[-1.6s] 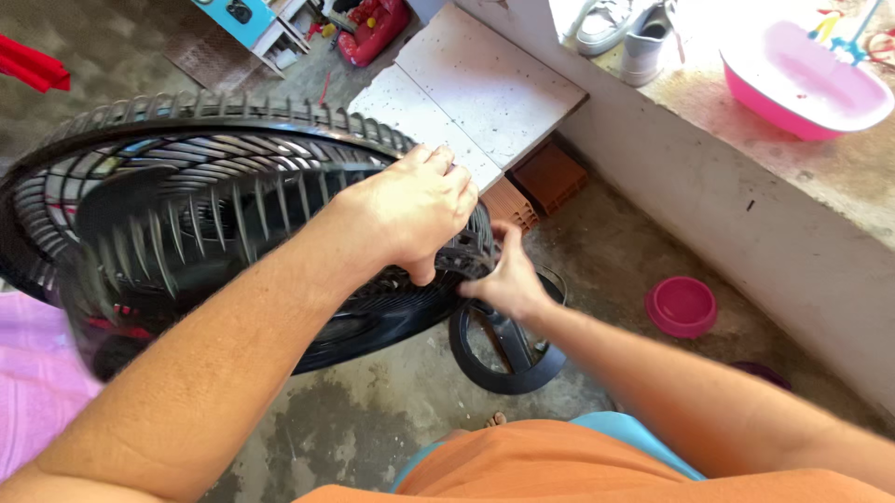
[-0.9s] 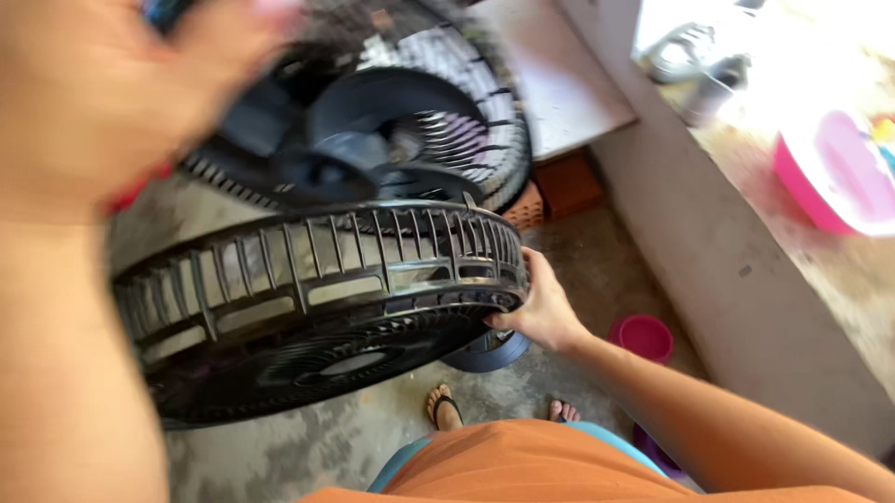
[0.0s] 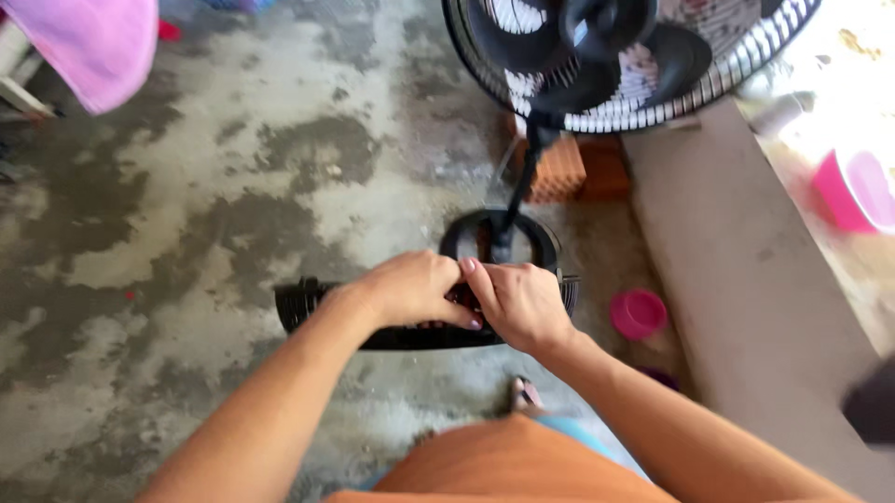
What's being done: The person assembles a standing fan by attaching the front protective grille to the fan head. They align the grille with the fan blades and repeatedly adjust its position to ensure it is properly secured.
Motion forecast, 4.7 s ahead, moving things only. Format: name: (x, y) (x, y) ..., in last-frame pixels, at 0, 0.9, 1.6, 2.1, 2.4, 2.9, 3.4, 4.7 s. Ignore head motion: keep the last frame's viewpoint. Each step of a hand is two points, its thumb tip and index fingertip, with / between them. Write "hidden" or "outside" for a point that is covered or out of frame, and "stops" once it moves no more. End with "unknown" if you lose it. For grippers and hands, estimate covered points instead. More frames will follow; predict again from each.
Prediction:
black front fan grille: (427, 321) (446, 336) (436, 348) (414, 319) (427, 319) (469, 254) (488, 184) (471, 172)
black standing fan: (566, 84) (566, 84) (566, 84) (566, 84) (566, 84) (526, 84) (557, 54) (550, 6)
left hand: (467, 327)/(448, 309) (418, 364)/(428, 339) (414, 377)/(423, 358) (398, 368)/(409, 346) (404, 359)/(418, 337) (459, 270)/(478, 244) (512, 165)/(496, 175) (496, 153)/(486, 165)
right hand: (463, 267)/(469, 288) (515, 265)/(535, 313) (521, 305)/(530, 347) (489, 313)/(504, 335) (498, 309)/(502, 328) (563, 136)/(583, 131) (544, 122)/(548, 125) (526, 173)/(535, 194)

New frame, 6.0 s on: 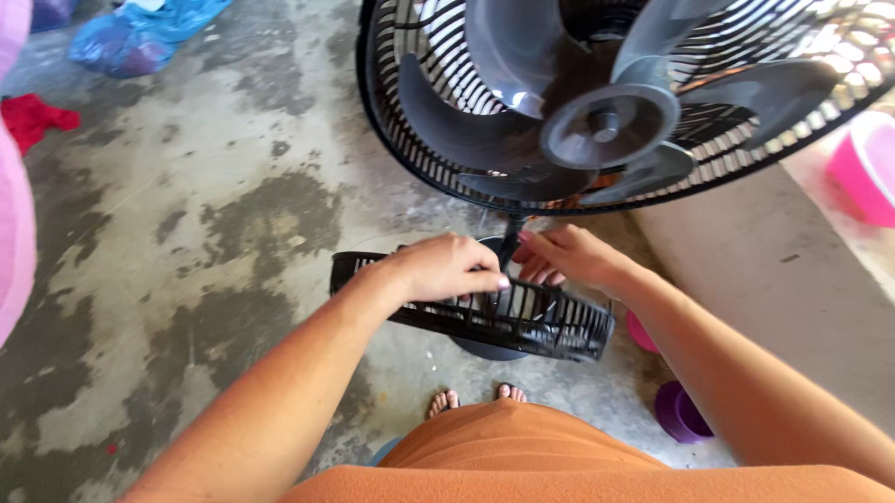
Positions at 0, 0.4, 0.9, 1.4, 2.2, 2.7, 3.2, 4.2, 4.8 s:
black front fan grille: (473, 310) (479, 277) (558, 260) (702, 272) (696, 213) (636, 147) (673, 140) (674, 138) (677, 131)
left hand: (503, 285)/(491, 284) (530, 204)/(503, 226) (592, 154)/(591, 67) (694, 248)/(771, 30) (599, 167)/outside (558, 82)/outside (605, 56)/outside (585, 55)/outside (577, 56)/outside
right hand: (520, 242)/(515, 255) (510, 319)/(531, 179) (627, 247)/(704, 68) (760, 239)/outside (844, 168)/outside (856, 124)/outside outside (873, 69)/outside (870, 74)/outside

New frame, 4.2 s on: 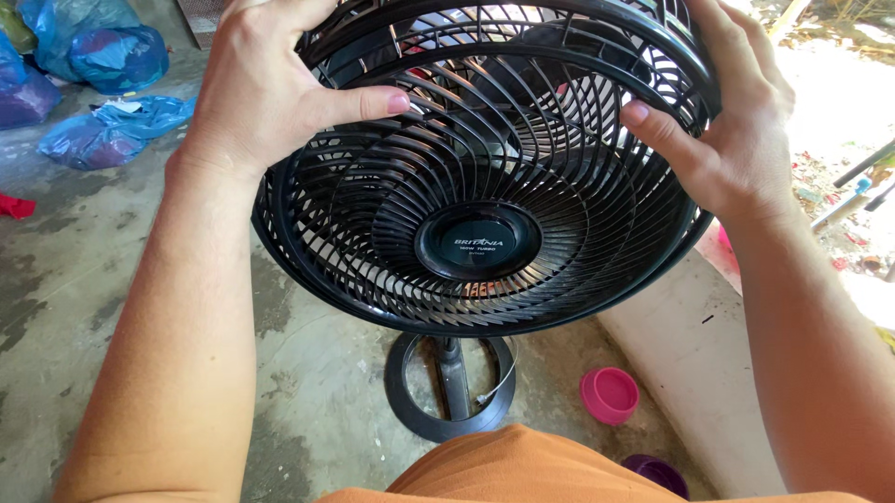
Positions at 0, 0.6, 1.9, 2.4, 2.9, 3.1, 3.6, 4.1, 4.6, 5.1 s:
black front fan grille: (482, 175) (485, 169) (481, 169) (483, 158) (480, 164) (482, 162) (497, 160) (486, 168) (476, 182) (481, 207)
black standing fan: (447, 349) (447, 349) (447, 349) (447, 349) (432, 342) (431, 342) (439, 343) stops
right hand: (622, 117)/(694, 2) (617, 120)/(702, 11) (618, 130)/(710, 29) (625, 127)/(717, 26) (648, 118)/(719, 32) (655, 114)/(720, 37) (659, 108)/(729, 30) (657, 102)/(731, 13) (648, 122)/(737, 19) (640, 149)/(728, 38)

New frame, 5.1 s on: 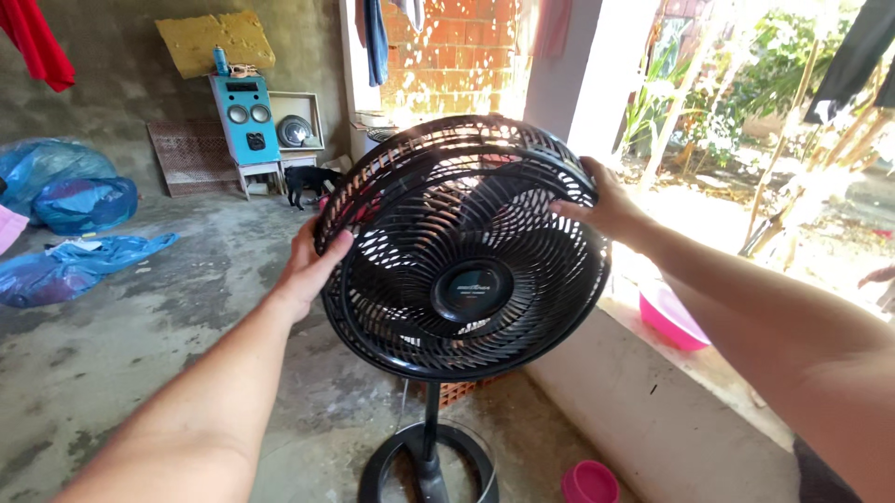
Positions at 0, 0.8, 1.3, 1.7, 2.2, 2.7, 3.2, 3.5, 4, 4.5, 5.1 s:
black front fan grille: (466, 251) (468, 243) (466, 245) (463, 244) (463, 244) (462, 235) (466, 243) (468, 242) (478, 241) (480, 240) (491, 238)
black standing fan: (432, 398) (438, 394) (437, 398) (436, 398) (430, 399) (424, 387) (439, 380) (443, 380) (454, 378) (475, 384) (499, 374)
left hand: (350, 234)/(335, 212) (351, 222)/(321, 214) (350, 221)/(325, 210) (353, 221)/(324, 214) (345, 267)/(320, 256) (342, 263)/(312, 240) (506, 197)/(491, 100) (503, 197)/(492, 96) (508, 195)/(501, 112) unknown
right hand: (550, 210)/(581, 159) (552, 208)/(584, 159) (553, 212)/(587, 164) (553, 210)/(588, 165) (558, 208)/(593, 166) (558, 210)/(596, 162) (554, 217)/(594, 165) (552, 220)/(594, 169) (602, 258)/(613, 241) (590, 265)/(609, 240) (575, 288)/(587, 259)

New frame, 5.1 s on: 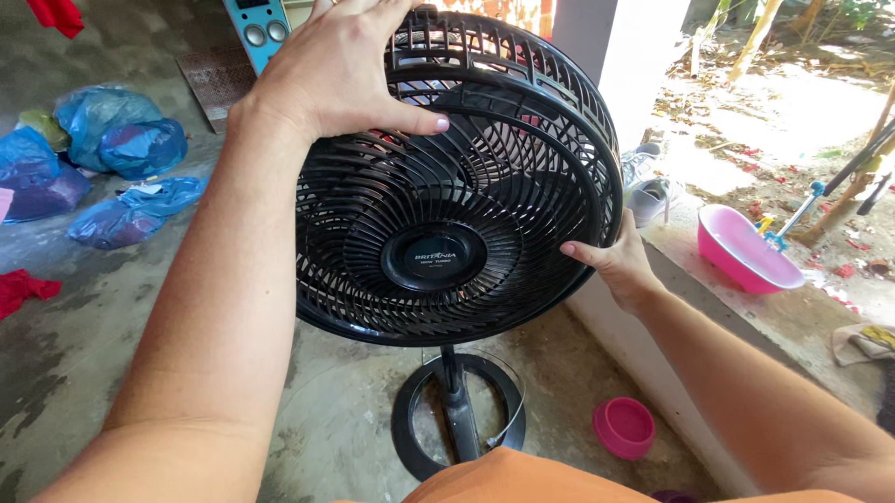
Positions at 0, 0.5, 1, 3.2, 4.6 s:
black front fan grille: (441, 189) (446, 186) hidden (441, 190) (387, 217)
black standing fan: (449, 363) (455, 360) hidden (436, 365) (348, 380)
right hand: (565, 246)/(594, 201) (562, 264)/(587, 210) (590, 166)/(643, 93) (550, 157)/(605, 86) (473, 174)/(481, 126)

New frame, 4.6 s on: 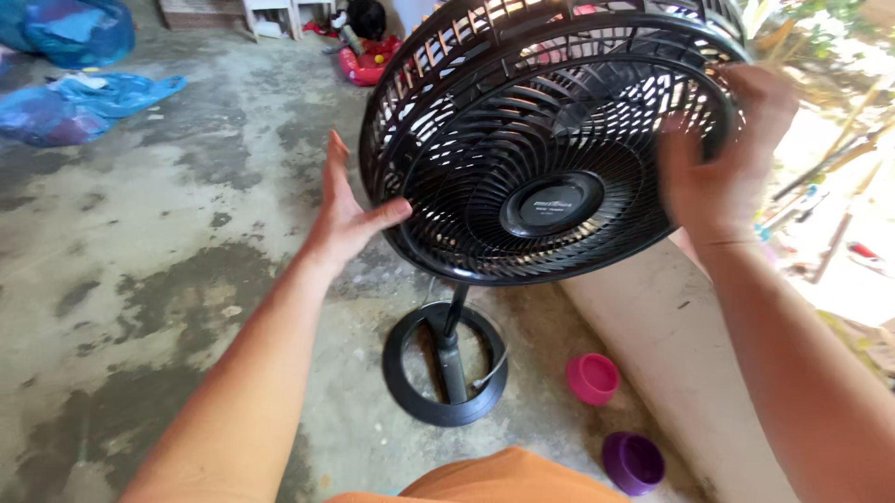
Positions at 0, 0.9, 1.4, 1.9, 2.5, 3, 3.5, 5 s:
black front fan grille: (552, 154) (547, 149) (535, 144) (541, 138) (530, 162) (520, 161) (546, 171) (562, 252)
black standing fan: (456, 305) (374, 298) (370, 315) (377, 311) (389, 282) (477, 290) stops
left hand: (409, 208)/(330, 134) (415, 287)/(417, 215) (444, 254)/(407, 188) (444, 247)/(415, 184) (409, 227)/(386, 176) (402, 230)/(377, 194) (305, 214)/(340, 228) (516, 204)/(497, 191)
right hand: (667, 127)/(714, 82) (362, 249)/(356, 231) (396, 208)/(372, 160) (410, 213)/(385, 179) (495, 113)/(538, 39) unknown

